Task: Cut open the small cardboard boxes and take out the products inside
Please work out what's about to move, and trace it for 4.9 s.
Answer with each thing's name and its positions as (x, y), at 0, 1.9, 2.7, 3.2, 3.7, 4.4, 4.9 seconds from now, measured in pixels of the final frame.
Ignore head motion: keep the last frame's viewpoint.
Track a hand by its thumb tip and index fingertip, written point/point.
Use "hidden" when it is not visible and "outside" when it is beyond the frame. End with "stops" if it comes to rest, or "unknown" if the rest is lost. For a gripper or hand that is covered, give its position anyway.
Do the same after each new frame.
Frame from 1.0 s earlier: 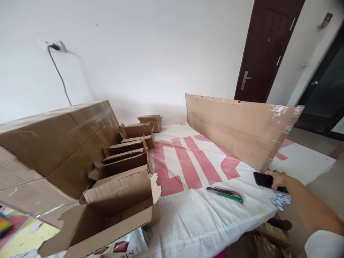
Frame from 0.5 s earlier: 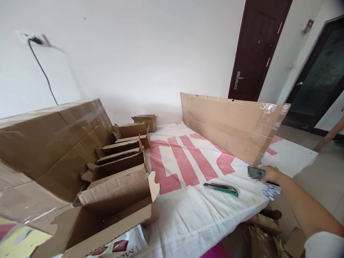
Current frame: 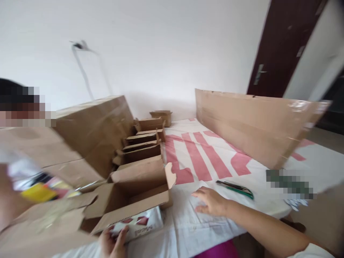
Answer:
green utility knife: (236, 188) (236, 188) (236, 188) (236, 188) (227, 185) (186, 200) (199, 195)
small taped cardboard box: (48, 229) outside (135, 255) (203, 213) (199, 213) (192, 222) (194, 219)
white snack packet with brown squares: (135, 224) (123, 228) stops
left hand: (126, 224)/(118, 226) outside unknown
right hand: (196, 211)/(191, 195) (153, 255)/(134, 240) outside/(172, 219) (243, 216)/(226, 197) (231, 188)/(227, 183) (196, 195)/(180, 199) (200, 198)/(186, 200)

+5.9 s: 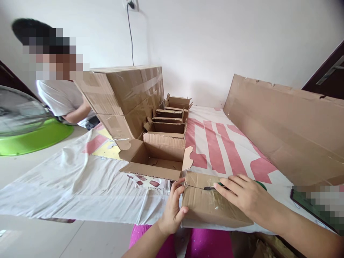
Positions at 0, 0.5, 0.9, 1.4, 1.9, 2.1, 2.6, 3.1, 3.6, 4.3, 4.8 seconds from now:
green utility knife: (234, 186) (244, 189) (231, 188) (246, 191) (268, 188) (256, 192) (256, 198) stops
small taped cardboard box: (215, 201) (215, 201) (214, 201) (215, 201) (217, 199) (218, 204) (217, 208) (219, 212) (225, 206) (222, 205) (222, 204)
left hand: (186, 209)/(188, 188) (186, 209)/(187, 189) (185, 208)/(187, 188) (186, 208)/(187, 189) (187, 206)/(189, 192) (185, 213)/(189, 208) (184, 214)/(189, 214) (183, 223)/(192, 214) (180, 206)/(181, 200) (186, 195)/(184, 192) (182, 194)/(185, 190)
right hand: (232, 190)/(216, 185) (240, 192)/(226, 190) (230, 191)/(216, 187) (245, 194)/(229, 191) (272, 191)/(261, 181) (258, 194)/(252, 184) (256, 193)/(250, 189) (233, 211)/(229, 198) (241, 202)/(238, 182) (241, 202)/(238, 186) (242, 203)/(238, 186)

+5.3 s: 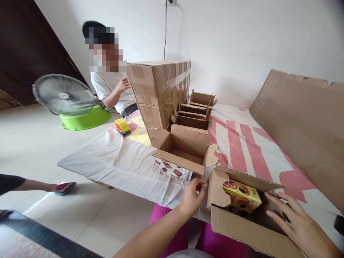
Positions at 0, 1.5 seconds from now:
small taped cardboard box: (246, 209) (252, 205)
left hand: (203, 188)/(205, 185) (229, 224)/(240, 224)
right hand: (270, 212)/(265, 195) outside

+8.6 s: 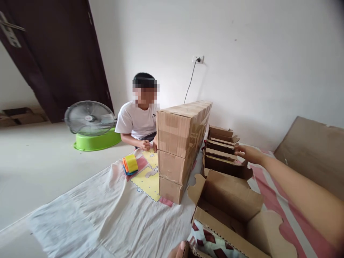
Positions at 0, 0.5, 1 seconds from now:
white snack packet with brown squares: (215, 242) (215, 242) (214, 230)
right hand: (236, 154)/(235, 151) (230, 193)/(230, 187) (250, 247)/(242, 238)

